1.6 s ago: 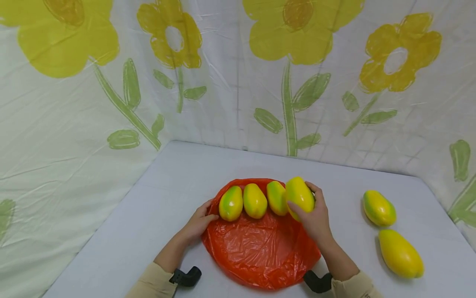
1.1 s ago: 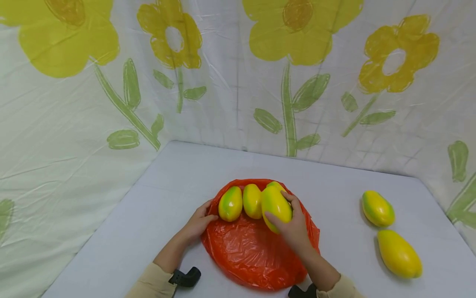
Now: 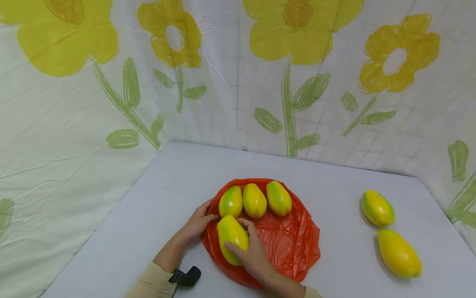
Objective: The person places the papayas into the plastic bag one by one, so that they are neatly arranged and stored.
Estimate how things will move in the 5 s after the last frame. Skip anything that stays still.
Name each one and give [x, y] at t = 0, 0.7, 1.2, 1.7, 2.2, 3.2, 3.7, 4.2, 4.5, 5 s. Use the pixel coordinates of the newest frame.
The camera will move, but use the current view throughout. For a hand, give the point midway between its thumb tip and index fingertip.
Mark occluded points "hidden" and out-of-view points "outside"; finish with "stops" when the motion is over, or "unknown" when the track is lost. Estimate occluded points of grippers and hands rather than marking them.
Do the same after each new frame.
right hand: [228, 230] [228, 231] [227, 232] [228, 231] [235, 229] [295, 217] [342, 213] [398, 218] [405, 231] [399, 239]

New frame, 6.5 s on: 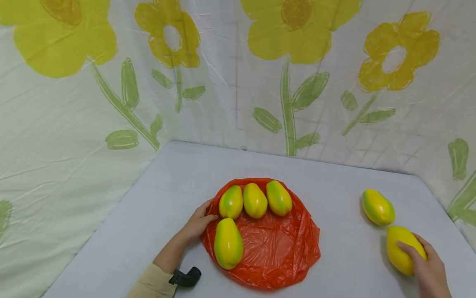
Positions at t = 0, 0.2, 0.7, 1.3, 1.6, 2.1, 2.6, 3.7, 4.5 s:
yellow papaya: [405, 251] [408, 249] [393, 237] [374, 221] [353, 212] [324, 207] [301, 209] [260, 236] [255, 242]

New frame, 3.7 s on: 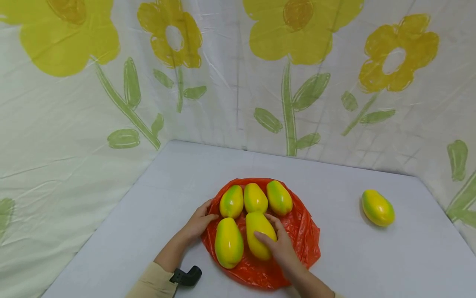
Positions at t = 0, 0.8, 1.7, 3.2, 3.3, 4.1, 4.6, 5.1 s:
right hand: [256, 222] [255, 228] [254, 229] [323, 198] [329, 197] [374, 188] [378, 195] [377, 196]

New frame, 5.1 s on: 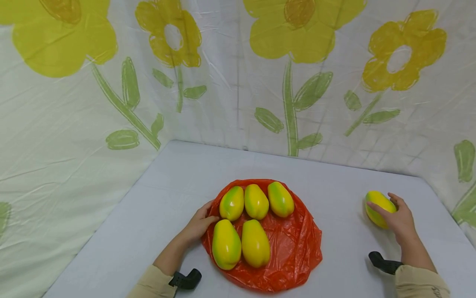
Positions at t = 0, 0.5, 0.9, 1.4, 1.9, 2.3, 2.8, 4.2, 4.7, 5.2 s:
yellow-green papaya: [381, 209] [382, 209] [382, 209] [381, 209] [380, 207] [376, 206] [368, 206] [322, 216] [308, 223] [298, 230]
right hand: [381, 197] [381, 200] [382, 201] [383, 201] [381, 200] [377, 201] [368, 200] [317, 212] [302, 219] [291, 225]

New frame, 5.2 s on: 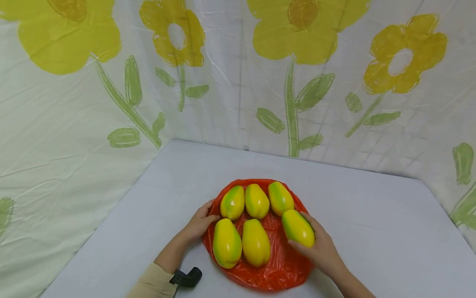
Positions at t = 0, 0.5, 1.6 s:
yellow-green papaya: [298, 229] [296, 233] [288, 243]
right hand: [291, 225] [293, 227] [282, 231]

